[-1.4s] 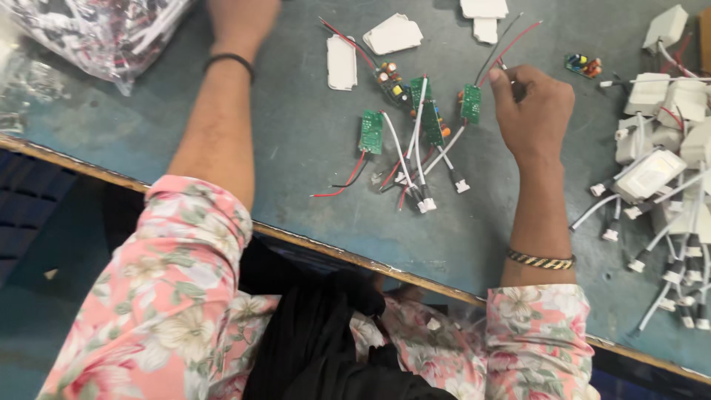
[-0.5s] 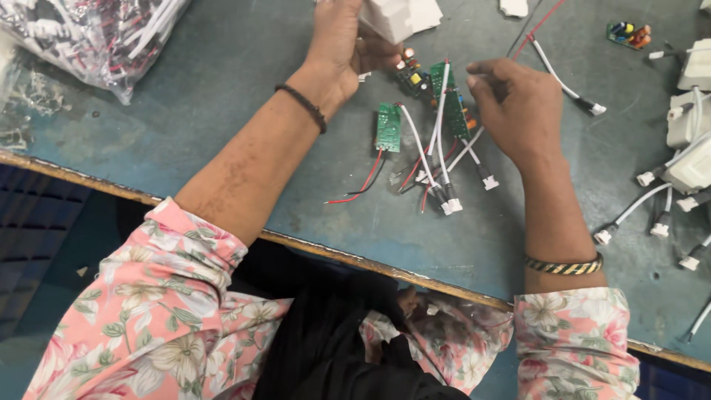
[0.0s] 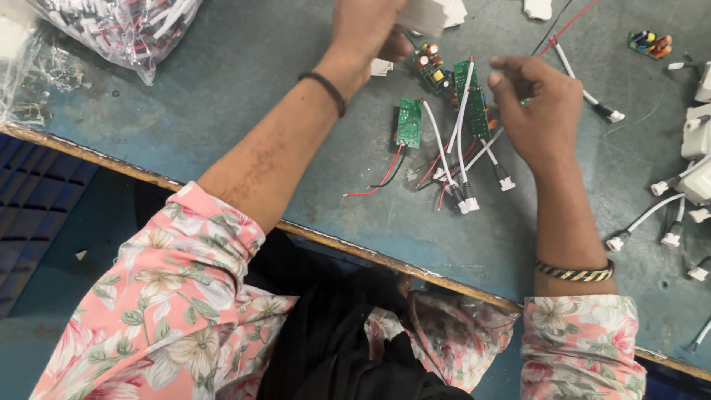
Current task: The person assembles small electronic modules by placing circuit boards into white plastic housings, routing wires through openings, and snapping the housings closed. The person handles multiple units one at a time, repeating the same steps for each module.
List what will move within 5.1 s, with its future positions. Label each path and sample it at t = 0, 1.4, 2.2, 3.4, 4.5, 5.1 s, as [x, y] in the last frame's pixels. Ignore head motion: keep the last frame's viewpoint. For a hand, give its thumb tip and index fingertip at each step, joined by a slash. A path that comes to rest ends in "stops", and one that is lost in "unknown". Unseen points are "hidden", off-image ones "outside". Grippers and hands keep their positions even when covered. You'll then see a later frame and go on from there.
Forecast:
white plastic housing: [422, 16] [417, 36] [453, 123] [444, 76] [443, 76] [468, 59]
green circuit board with wires: [477, 109] [554, 56] [567, 50] [467, 37] [448, 62] [491, 59]
left hand: outside/[408, 14] [420, 13]/[422, 11] [474, 54]/[486, 87] [466, 14]/[472, 6] [445, 22]/outside [480, 81]/[511, 0]
right hand: [496, 77]/[498, 64] [548, 61]/[560, 54] [569, 69]/[575, 77] [466, 110]/[496, 46] [463, 124]/[477, 68] [484, 93]/[472, 84]

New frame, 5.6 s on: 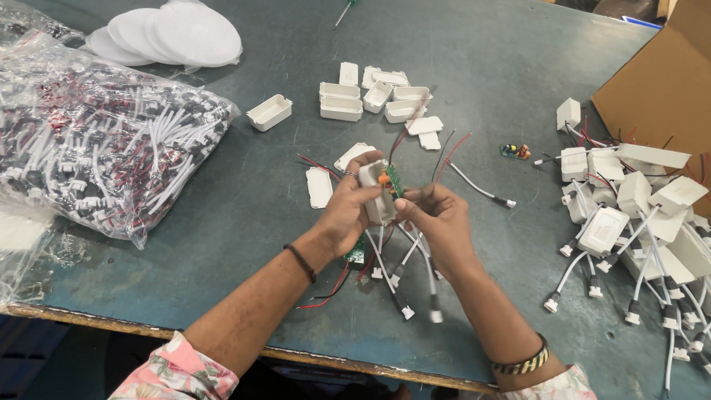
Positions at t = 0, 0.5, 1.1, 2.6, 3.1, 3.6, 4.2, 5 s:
white plastic housing: [375, 191] [379, 182] [398, 229] [409, 231] [410, 229] [368, 179] [365, 176] [377, 186]
green circuit board with wires: [392, 182] [381, 180] [399, 226] [408, 234] [408, 232] [369, 181] [366, 178] [379, 191]
left hand: [379, 188]/[381, 156] [385, 184]/[383, 160] [403, 216]/[411, 195] [417, 238]/[420, 196] [416, 230]/[423, 194] [380, 177]/[368, 145] [374, 173]/[357, 144] [381, 205]/[378, 155]
right hand: [399, 201]/[403, 197] [382, 211]/[389, 193] [416, 199]/[405, 191] [424, 205]/[428, 193] [422, 185]/[414, 185] [381, 228]/[381, 239] [387, 221]/[388, 232] [398, 205]/[391, 198]

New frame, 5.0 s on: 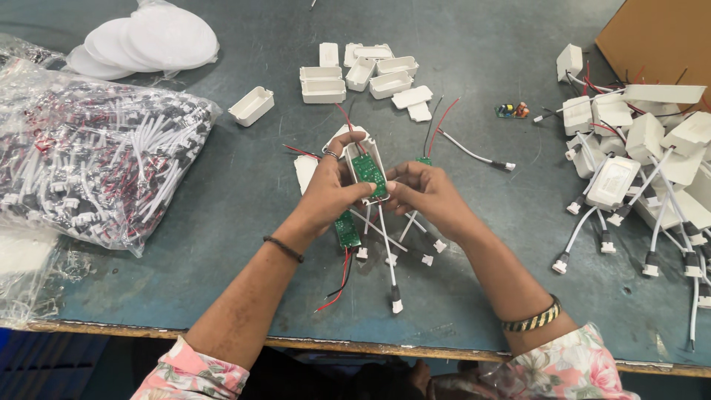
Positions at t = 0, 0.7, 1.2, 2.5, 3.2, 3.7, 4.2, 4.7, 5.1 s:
white plastic housing: [367, 170] [372, 183] [374, 179] [328, 154] [317, 151] [321, 152] [325, 150] [324, 148] [331, 152]
green circuit board with wires: [369, 176] [373, 185] [374, 180] [336, 154] [325, 150] hidden hidden hidden hidden
white plastic lid: [338, 138] [338, 138] [338, 138] [361, 111] [325, 132] [323, 149] [323, 145] [324, 146] [331, 150]
left hand: [372, 189]/[364, 138] [370, 181]/[370, 132] [372, 171]/[370, 142] [331, 147]/[326, 126] [321, 146]/[316, 123] [313, 142]/[319, 125] [326, 141]/[318, 121] [321, 139]/[321, 118] [335, 150]/[331, 120]
right hand: [390, 187]/[384, 180] [377, 207]/[385, 166] [391, 189]/[400, 148] [366, 123]/[368, 99] [329, 158]/[338, 134] [327, 175]/[329, 152] [329, 178]/[332, 152] [343, 156]/[338, 142] [340, 162]/[337, 141]

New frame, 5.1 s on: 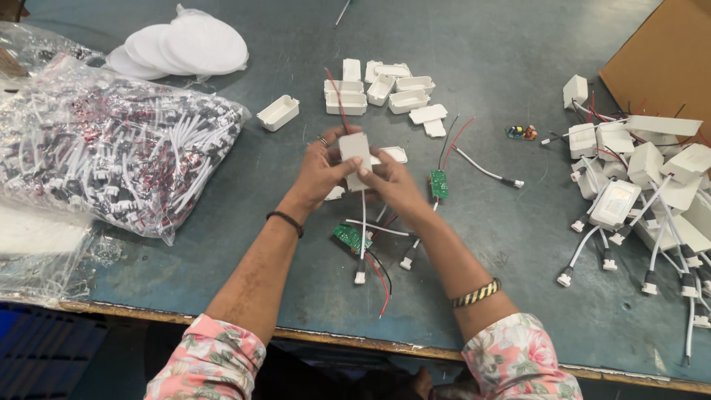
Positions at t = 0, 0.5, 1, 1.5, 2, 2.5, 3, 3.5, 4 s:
white plastic housing: [357, 161] [370, 154] [596, 153] [580, 172] [566, 188] stops
white plastic lid: [357, 159] [367, 152] [596, 151] [579, 170] [564, 186] stops
green circuit board with wires: [439, 184] [439, 184] [439, 184] [439, 184] [439, 184] [439, 184] [439, 184] [439, 184] [418, 171]
left hand: [360, 160]/[357, 132] [363, 151]/[352, 124] [375, 166]/[364, 133] [387, 184]/[386, 159] [384, 184]/[382, 174] [296, 133]/[293, 139] [326, 144]/[324, 144] unknown
right hand: [362, 171]/[360, 152] [375, 156]/[374, 151] [566, 143]/[613, 142] [544, 141]/[600, 141] [406, 160]/[417, 133] [402, 173]/[397, 168] [414, 173]/[406, 162] [451, 155]/[446, 147] [416, 179]/[428, 158]

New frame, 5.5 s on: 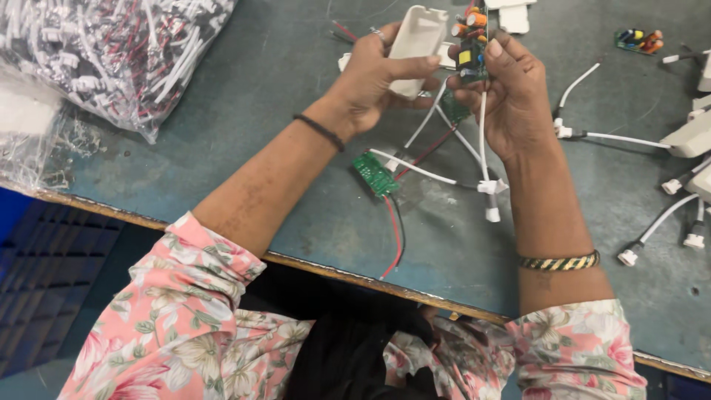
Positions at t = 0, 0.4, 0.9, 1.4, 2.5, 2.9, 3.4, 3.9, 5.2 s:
white plastic housing: [418, 49] [415, 60] [430, 60] [417, 48] [400, 54] [433, 77] [448, 105] [449, 106] [394, 28]
green circuit board with wires: [473, 47] [450, 50] [438, 47] [424, 59] [403, 50] [434, 80] [449, 105] [446, 108] [403, 29]
white plastic lid: [447, 53] [447, 53] [447, 53] [447, 53] [447, 53] [447, 53] [447, 53] [447, 53] [431, 84]
left hand: [432, 63]/[423, 31] [401, 23]/[423, 23] [410, 38]/[432, 17] [429, 44]/[422, 15] [414, 42]/[407, 30] [447, 78]/[450, 54] [460, 115]/[465, 72] [459, 117]/[462, 65] [402, 42]/outside
right hand: [493, 44]/[474, 34] [443, 57]/[468, 41] [430, 70]/[452, 37] [452, 59]/[450, 37] [416, 111]/[436, 55] [477, 48]/[458, 42] [477, 58]/[479, 60] [476, 54]/[481, 60] [437, 77]/[439, 64]

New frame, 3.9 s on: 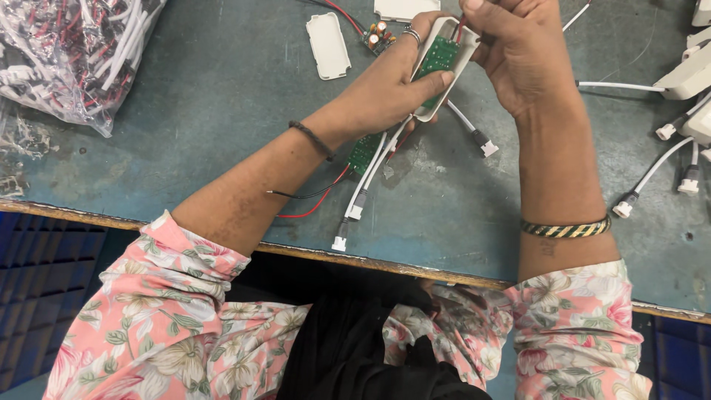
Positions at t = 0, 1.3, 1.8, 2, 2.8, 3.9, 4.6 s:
white plastic housing: [442, 67] outside outside outside outside [387, 7] outside
green circuit board with wires: [437, 69] outside hidden hidden hidden hidden hidden
white plastic lid: [405, 8] [401, 38] outside outside outside [384, 4] outside
left hand: [453, 79]/[454, 15] outside outside outside outside outside outside
right hand: [471, 0]/[477, 7] [424, 31]/[425, 16] outside outside [379, 12]/outside outside outside

